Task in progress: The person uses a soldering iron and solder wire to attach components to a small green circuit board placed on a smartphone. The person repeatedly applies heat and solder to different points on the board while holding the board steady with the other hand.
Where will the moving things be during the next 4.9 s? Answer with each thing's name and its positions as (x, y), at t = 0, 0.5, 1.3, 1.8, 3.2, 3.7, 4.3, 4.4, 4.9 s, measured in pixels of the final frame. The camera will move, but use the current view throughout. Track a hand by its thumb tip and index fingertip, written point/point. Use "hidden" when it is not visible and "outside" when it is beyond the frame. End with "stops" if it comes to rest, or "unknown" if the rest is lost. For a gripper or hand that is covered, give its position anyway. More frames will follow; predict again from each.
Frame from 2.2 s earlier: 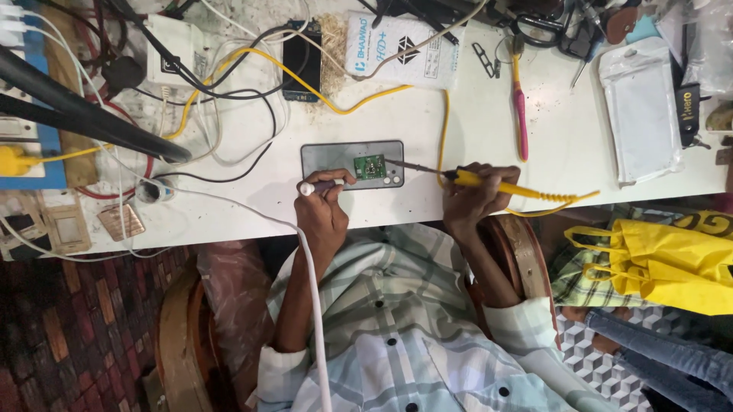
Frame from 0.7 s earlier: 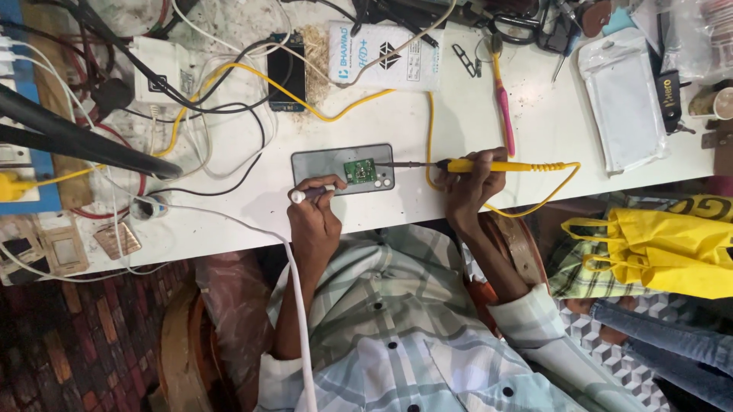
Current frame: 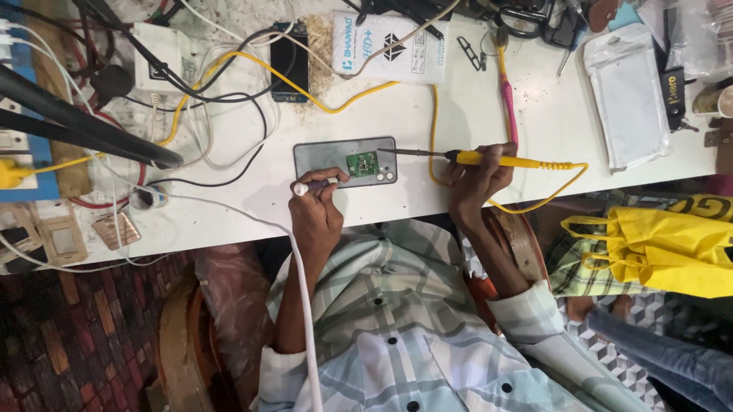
yellow soldering iron: (479, 159) (474, 157) (476, 153) stops
right hand: (497, 147)/(483, 154) (492, 145)/(478, 151) (497, 142)/(481, 148) (498, 137)/(480, 143) (488, 132)/(473, 141) stops

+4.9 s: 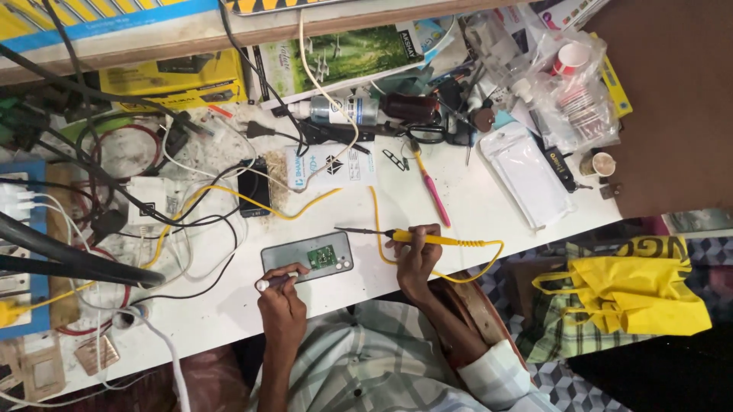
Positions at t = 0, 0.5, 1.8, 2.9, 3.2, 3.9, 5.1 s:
left hand: (286, 279)/(284, 272) (291, 276)/(286, 276) (288, 285)/(264, 273) (294, 281)/(266, 276) (294, 282)/(267, 276) (294, 282)/(270, 278) (296, 283)/(272, 281)
right hand: (420, 226)/(411, 231) (419, 230)/(415, 229) (414, 228)/(406, 227) (412, 233)/(407, 241) (414, 233)/(407, 242) (420, 234)/(411, 244) (416, 237)/(410, 248)

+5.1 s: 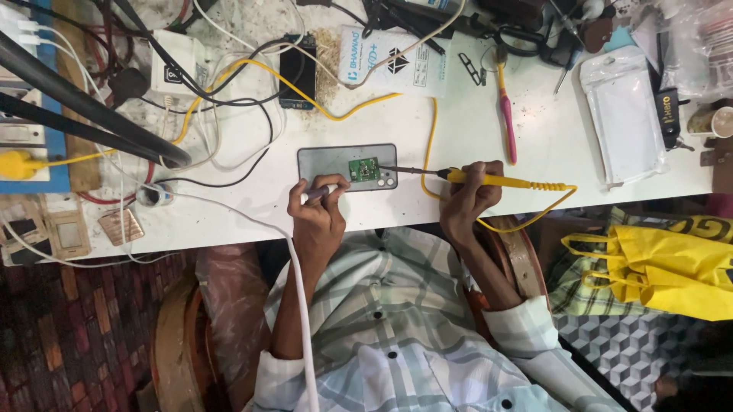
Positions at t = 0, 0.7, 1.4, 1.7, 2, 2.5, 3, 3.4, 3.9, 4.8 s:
yellow soldering iron: (471, 177) (458, 189) (454, 182) (457, 185) (456, 181) (454, 187) (448, 190) (473, 175) (475, 170) (465, 168)
purple precision screwdriver with white cap: (318, 193) (320, 191) (335, 189) (327, 193) (323, 190) (313, 187) (313, 187) (315, 190) stops
left hand: (336, 189)/(313, 182) (338, 187)/(316, 182) (348, 194)/(333, 187) (347, 191)/(335, 187) (342, 188)/(317, 184) (333, 187)/(306, 179) (332, 186)/(308, 180) stops
right hand: (482, 164)/(470, 175) (448, 175)/(446, 169) (422, 181)/(431, 152) (431, 167)/(439, 159) (439, 169)/(442, 159) (438, 180)/(438, 168) (433, 176)/(444, 170) (484, 164)/(474, 167) (489, 160)/(477, 164) (475, 158)/(469, 160)

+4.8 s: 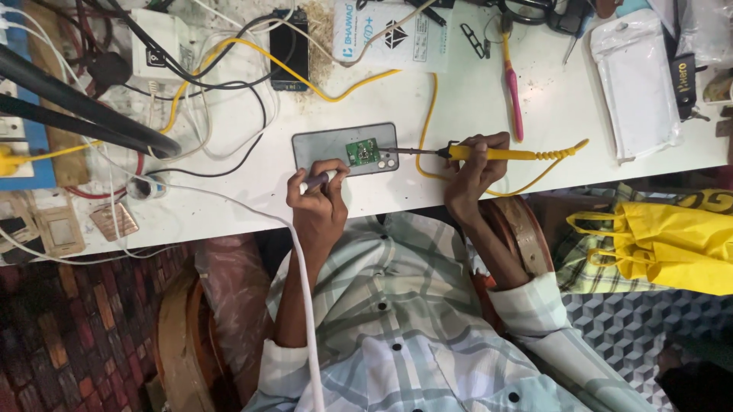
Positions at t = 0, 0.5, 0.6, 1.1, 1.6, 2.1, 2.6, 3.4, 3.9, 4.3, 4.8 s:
yellow soldering iron: (472, 153) (466, 160) (467, 163) (456, 168) (454, 168) (454, 171) (449, 174) (457, 161) (458, 165) (455, 164) (466, 151)
purple precision screwdriver with white cap: (317, 181) (315, 180) (315, 183) (313, 181) (312, 177) (316, 180) (316, 176) (314, 179) (319, 181) (316, 182) (292, 178)
left hand: (339, 174)/(311, 171) (336, 173)/(311, 170) (335, 175)/(309, 171) (332, 179)/(307, 173) (334, 176)/(307, 167) (337, 177)/(309, 170) (337, 175)/(310, 165) (340, 175)/(309, 164) (336, 180)/(314, 171) (335, 180)/(309, 170) (307, 172)/(288, 168)
right hand: (483, 142)/(476, 145) (475, 152)/(472, 151) (471, 155)/(470, 155) (460, 160)/(460, 164) (458, 162)/(458, 165) (458, 164)/(457, 168) (454, 169)/(451, 171) (453, 163)/(460, 154) (451, 164)/(459, 156) (451, 165)/(456, 157) (468, 155)/(473, 146)

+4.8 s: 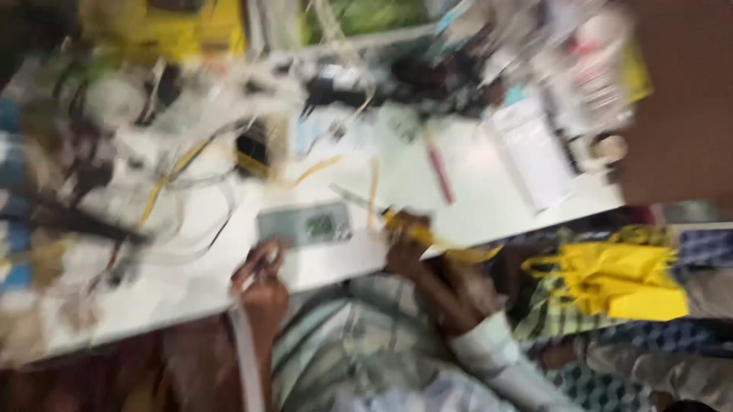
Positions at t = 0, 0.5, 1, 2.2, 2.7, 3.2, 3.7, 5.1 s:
yellow soldering iron: (410, 229) (414, 237) (415, 236) (408, 249) (423, 238) (423, 234) (413, 236) (409, 239)
purple precision screwdriver with white cap: (262, 264) (277, 251) (285, 252) stops
left hand: (276, 258)/(258, 255) (285, 251)/(267, 241) (294, 256)/(277, 244) (297, 259)/(279, 250) (298, 259)/(279, 248) stops
right hand: (411, 232)/(415, 224) (424, 227)/(419, 228) (424, 229)/(420, 231) (412, 238)/(411, 244) (435, 225)/(431, 229) (434, 226)/(429, 225) (422, 230)/(419, 232) (414, 233)/(415, 233)

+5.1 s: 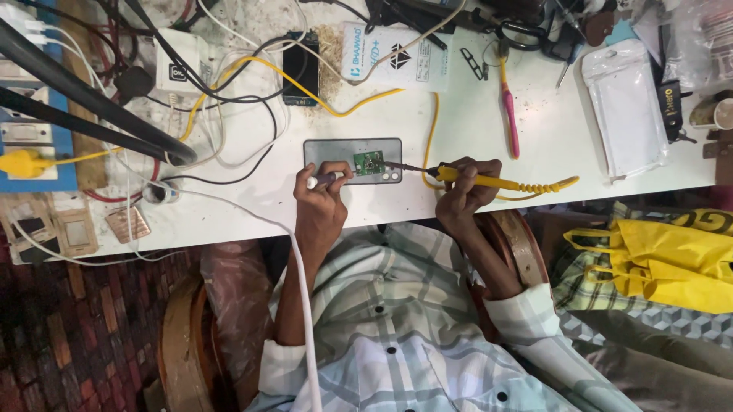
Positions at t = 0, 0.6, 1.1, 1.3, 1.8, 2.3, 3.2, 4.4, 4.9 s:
yellow soldering iron: (462, 176) (458, 173) (441, 165) (439, 155) (483, 177) (473, 174) (468, 178) (461, 186) (474, 176)
right hand: (470, 170)/(469, 170) (453, 156)/(455, 159) (407, 159)/(419, 158) (405, 149)/(420, 151) (500, 170)/(491, 168) (484, 168)/(477, 170) (478, 168)/(474, 172) (466, 178)/(465, 187) (486, 170)/(480, 172)

